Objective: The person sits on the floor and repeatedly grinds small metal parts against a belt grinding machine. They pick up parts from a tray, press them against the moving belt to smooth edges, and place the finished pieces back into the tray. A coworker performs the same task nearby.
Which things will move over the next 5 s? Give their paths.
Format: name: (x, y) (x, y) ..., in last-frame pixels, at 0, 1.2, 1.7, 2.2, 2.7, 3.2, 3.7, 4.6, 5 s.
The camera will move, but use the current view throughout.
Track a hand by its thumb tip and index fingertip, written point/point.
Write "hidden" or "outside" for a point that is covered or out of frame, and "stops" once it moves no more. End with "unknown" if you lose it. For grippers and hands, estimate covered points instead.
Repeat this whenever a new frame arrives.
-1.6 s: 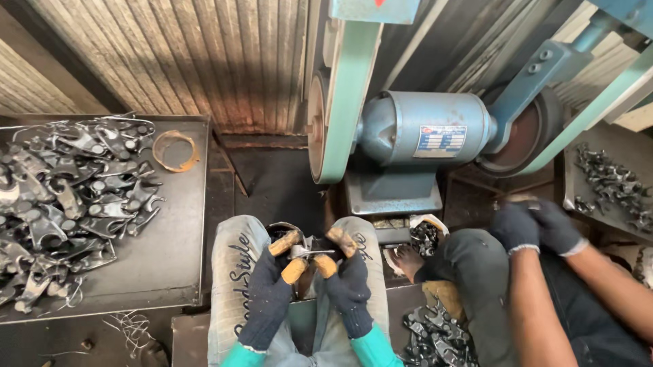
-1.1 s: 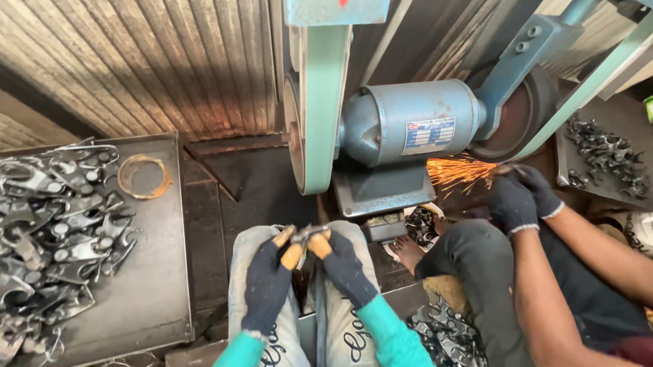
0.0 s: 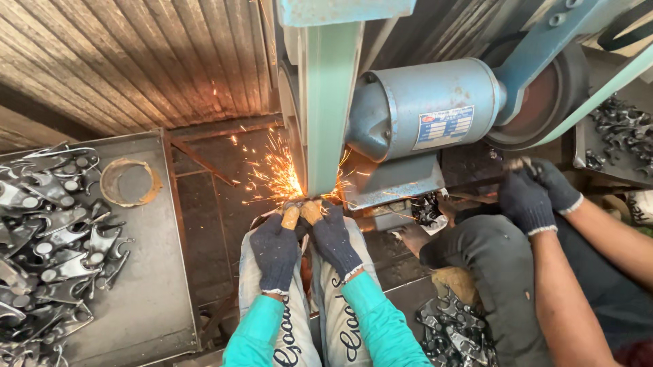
metal shift fork: (301, 203) (319, 198) (311, 202) (302, 201) (301, 230) (307, 237) (315, 217) (312, 205) (307, 204)
left hand: (289, 216)/(291, 218) (311, 206)/(312, 209) (304, 212)/(304, 214) (292, 214)/(292, 216) (282, 233)/(283, 219) (293, 247)/(284, 221) (306, 233)/(299, 216) (305, 212)/(308, 220) (299, 213)/(297, 229)
right hand: (310, 208)/(304, 200) (322, 200)/(316, 202) (316, 202)/(308, 203) (307, 207)/(302, 202) (308, 242)/(296, 226) (321, 258)/(310, 241) (322, 224)/(315, 221) (320, 211)/(311, 209) (313, 210)/(308, 211)

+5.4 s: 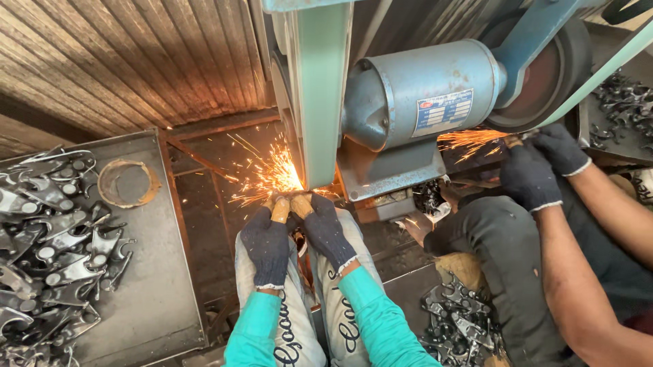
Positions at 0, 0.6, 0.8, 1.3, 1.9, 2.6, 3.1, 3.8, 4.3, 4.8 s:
metal shift fork: (291, 195) (297, 193) (310, 192) (297, 195) (279, 194) (293, 229) (300, 239) hidden hidden hidden
metal shift fork: (117, 265) (117, 265) (117, 265) (117, 265) (117, 265) (117, 265) (117, 265) (123, 272) (126, 276) (281, 277)
left hand: (283, 204)/(283, 205) (290, 201)/(287, 195) (301, 201)/(297, 197) (290, 202)/(285, 195) (274, 206)/(271, 201) (284, 249)/(279, 231) (291, 246)/(287, 242) (133, 273)/(105, 257) (143, 290)/(118, 275) (275, 288)/(259, 251)
right hand: (298, 203)/(290, 199) (305, 197)/(301, 199) (315, 197)/(308, 198) (304, 197)/(299, 199) (291, 207)/(287, 200) (305, 240)/(301, 229) (314, 232)/(309, 244) (299, 247)/(305, 239) (301, 250)/(303, 240) (299, 273)/(285, 260)

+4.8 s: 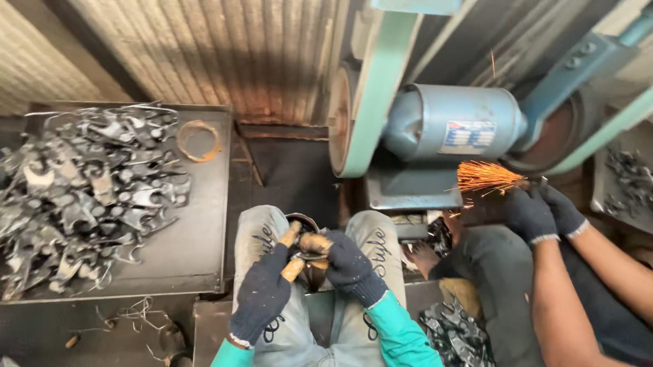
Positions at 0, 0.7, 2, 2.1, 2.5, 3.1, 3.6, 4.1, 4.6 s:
metal shift fork: (305, 250) (346, 189) (326, 190) (325, 189) (327, 196) (336, 217) (343, 189) (336, 192) (333, 190)
left hand: (297, 259)/(291, 225) (336, 195)/(337, 192) (317, 195)/(315, 194) (316, 193)/(314, 191) (312, 200)/(307, 185) (329, 227)/(326, 196) (332, 199)/(331, 198) (325, 202)/(324, 209) (323, 199)/(323, 205)
right hand: (316, 261)/(307, 243) (346, 198)/(338, 202) (329, 204)/(325, 203) (327, 200)/(321, 202) (328, 207)/(327, 196) (343, 222)/(333, 225) (342, 200)/(334, 197) (338, 197)/(331, 196) (335, 201)/(329, 194)

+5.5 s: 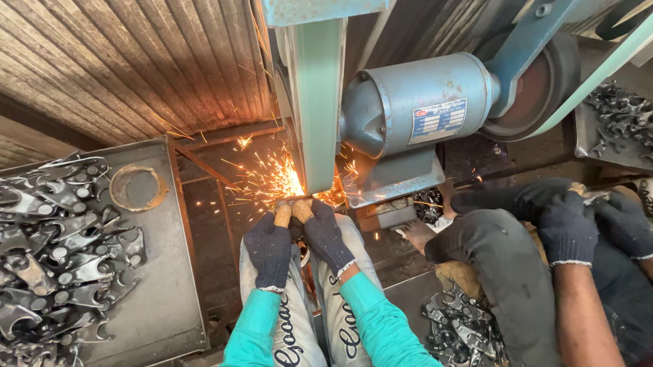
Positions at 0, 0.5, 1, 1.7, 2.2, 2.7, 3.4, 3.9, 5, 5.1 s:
metal shift fork: (293, 200) (294, 206) (298, 229) (299, 198) (297, 213) (298, 241) hidden hidden hidden hidden
metal shift fork: (132, 246) (132, 246) (132, 246) (132, 246) (132, 246) (132, 246) (132, 246) (132, 246) (294, 274) (299, 280)
left hand: (281, 218)/(280, 216) (284, 216)/(280, 204) (289, 245)/(281, 224) (290, 206)/(292, 207) (284, 228)/(277, 222) (271, 242)/(261, 228) (320, 300)/(300, 277) (221, 243)/(203, 241) (287, 298)/(274, 274) (295, 300)/(274, 267)
right hand: (299, 207)/(294, 201) (297, 212)/(291, 204) (304, 238)/(301, 222) (301, 201)/(297, 198) (297, 218)/(293, 211) (306, 255)/(307, 233) (316, 338)/(300, 316) (319, 278)/(311, 265) (308, 269)/(301, 258) (308, 274)/(301, 260)

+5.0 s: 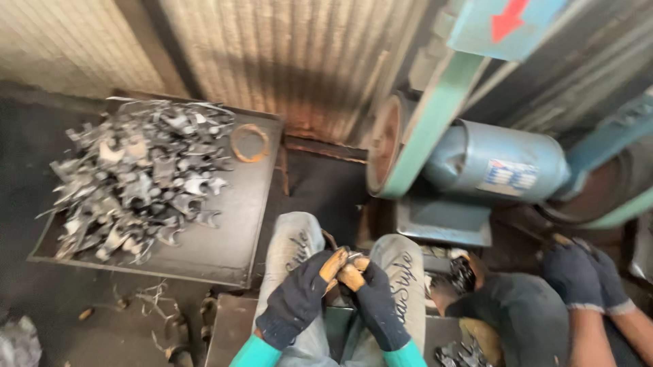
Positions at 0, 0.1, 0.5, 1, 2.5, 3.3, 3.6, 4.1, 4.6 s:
metal shift fork: (347, 261) (348, 269) (349, 280) (365, 237) stops
metal shift fork: hidden hidden hidden hidden hidden (297, 256) (314, 262) (314, 277) hidden
left hand: (334, 279)/(337, 250) (337, 286)/(335, 247) (339, 292)/(329, 252) (363, 242)/(360, 235) (227, 182)/(227, 158) (302, 269)/(283, 229) (311, 280)/(292, 234) (316, 283)/(299, 235) (239, 215)/(231, 188)
right hand: (351, 270)/(346, 261) (350, 274)/(346, 261) (356, 288)/(350, 277) (369, 251)/(366, 248) (362, 247)/(359, 239) stops

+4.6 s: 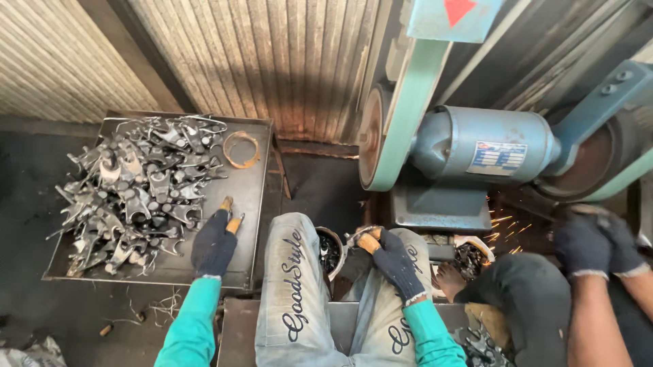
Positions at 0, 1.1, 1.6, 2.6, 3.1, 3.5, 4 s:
metal shift fork: (362, 233) (358, 213) (366, 212) (357, 209) (351, 204) (346, 232) (360, 239)
left hand: (237, 219)/(228, 195) (363, 218)/(356, 212) (363, 214)/(353, 225) (353, 210)/(345, 222) (347, 207)/(343, 203) (337, 239)/(329, 214) (353, 253)/(352, 221)
right hand: (364, 238)/(360, 233) (371, 221)/(363, 219) (372, 214)/(365, 213) (361, 214)/(356, 218) (357, 217)/(354, 216) (369, 234)/(372, 218) (367, 246)/(363, 250)

